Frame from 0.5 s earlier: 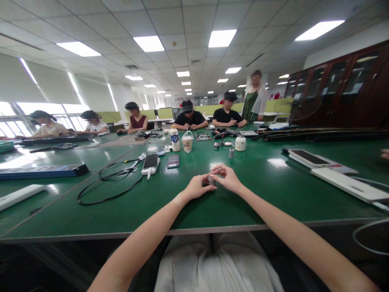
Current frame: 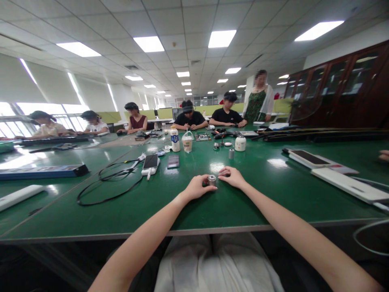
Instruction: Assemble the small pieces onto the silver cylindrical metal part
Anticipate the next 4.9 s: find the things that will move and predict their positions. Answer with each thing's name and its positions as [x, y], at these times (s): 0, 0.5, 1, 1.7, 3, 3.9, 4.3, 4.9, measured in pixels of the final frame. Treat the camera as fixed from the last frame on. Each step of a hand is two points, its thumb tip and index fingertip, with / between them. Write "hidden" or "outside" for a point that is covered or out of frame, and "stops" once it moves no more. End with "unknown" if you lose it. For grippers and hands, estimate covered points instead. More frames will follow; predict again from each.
left hand: [217, 189]/[215, 182] [217, 189]/[214, 183] [217, 189]/[215, 182] [216, 189]/[214, 181] [216, 189]/[214, 181] [217, 189]/[215, 180] [213, 176]/[214, 176] [201, 175]/[201, 175]
right hand: [218, 178]/[220, 174] [212, 172]/[215, 172] [215, 169]/[217, 167] [211, 176]/[215, 169] [211, 175]/[213, 175] [214, 170]/[219, 167] [216, 168]/[219, 167] [214, 183]/[210, 175]

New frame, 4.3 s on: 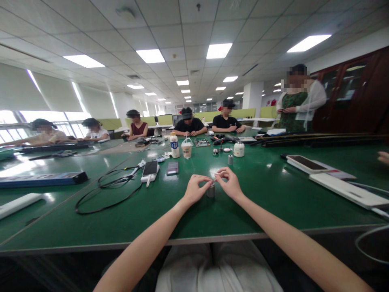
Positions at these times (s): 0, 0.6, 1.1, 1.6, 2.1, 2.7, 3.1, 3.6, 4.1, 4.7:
left hand: [212, 182]/[213, 182] [201, 181]/[200, 181] [211, 181]/[211, 181] [212, 183]/[212, 182] [195, 181]/[193, 181] [210, 182]/[210, 182] [209, 181]/[211, 181] [210, 182]/[210, 182] [210, 181]/[208, 181] [201, 184]/[200, 183]
right hand: [215, 175]/[218, 174] [214, 189]/[209, 181] [212, 193]/[208, 183] [209, 195]/[205, 186] [208, 195]/[206, 188] [207, 195]/[209, 193] stops

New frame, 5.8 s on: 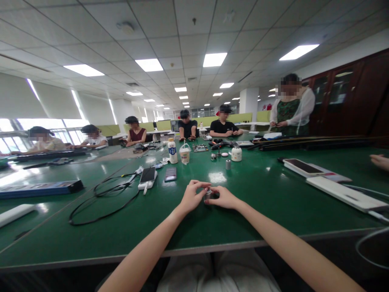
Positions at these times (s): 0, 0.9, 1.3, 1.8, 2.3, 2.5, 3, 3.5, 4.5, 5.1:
left hand: [206, 189]/[211, 184] [199, 184]/[200, 183] [198, 189]/[199, 186] [207, 187]/[206, 185] [208, 189]/[208, 184] [207, 188]/[206, 183] [195, 190]/[196, 185] [206, 187]/[208, 184] [208, 189]/[207, 184] [205, 185]/[201, 182]

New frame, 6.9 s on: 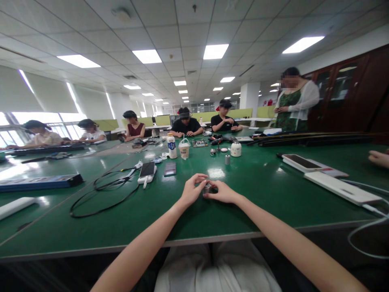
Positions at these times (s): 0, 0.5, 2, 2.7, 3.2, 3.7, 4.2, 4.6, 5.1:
silver cylindrical metal part: [207, 188] [207, 188] [207, 188] [207, 189] [207, 188] [207, 188] [207, 184] [205, 172] [204, 169]
left hand: [207, 181]/[208, 178] [208, 182]/[207, 177] [199, 180]/[198, 177] [207, 182]/[205, 177] [207, 183]/[206, 177] [207, 183]/[206, 177] [207, 180]/[205, 175] [205, 168]/[204, 165] [204, 166]/[205, 164]
right hand: [204, 196]/[204, 190] [204, 196]/[205, 191] [204, 196]/[205, 192] [204, 196]/[205, 192] [204, 196]/[205, 192] [204, 196]/[202, 187] [204, 191]/[206, 189] [204, 178]/[204, 174] [203, 173]/[199, 168]

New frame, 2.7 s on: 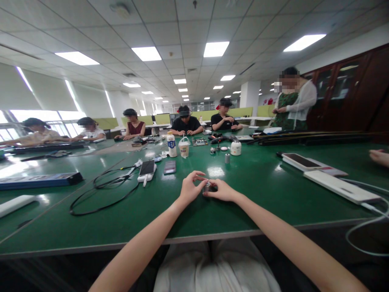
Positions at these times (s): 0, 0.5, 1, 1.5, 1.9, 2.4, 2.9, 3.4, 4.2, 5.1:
silver cylindrical metal part: [207, 187] [207, 186] [207, 186] [206, 182] [205, 171] stops
left hand: [206, 181]/[205, 176] [206, 182]/[206, 175] [207, 182]/[206, 175] [206, 178]/[204, 173] [205, 167]/[203, 164] [204, 165]/[205, 162] [203, 168]/[204, 167] [177, 158]/[176, 152] [166, 161]/[174, 156] [171, 160]/[172, 150]
right hand: [204, 195]/[205, 190] [204, 194]/[205, 190] [204, 194]/[202, 185] [203, 190]/[206, 187] [204, 176]/[204, 172] [203, 171]/[199, 167] [204, 174]/[201, 170] stops

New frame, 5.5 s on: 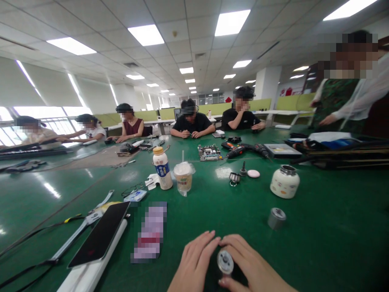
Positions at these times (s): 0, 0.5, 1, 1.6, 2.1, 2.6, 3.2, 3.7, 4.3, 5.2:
left hand: outside/[221, 242] [200, 241]/[203, 217] [146, 215]/[156, 199] [144, 224]/[163, 202] [189, 231]/[197, 213] [179, 227]/[169, 218] [218, 261]/[220, 243] [222, 251]/[223, 251] [209, 236]/[213, 232] [228, 274]/[218, 254]
right hand: [223, 285]/[216, 259] [221, 276]/[217, 255] [222, 277]/[219, 257] [222, 277]/[219, 257] [222, 277]/[218, 256] [223, 278]/[218, 257] [224, 276]/[217, 253] [223, 273]/[217, 255] [223, 275]/[217, 252] [238, 279]/[225, 252]

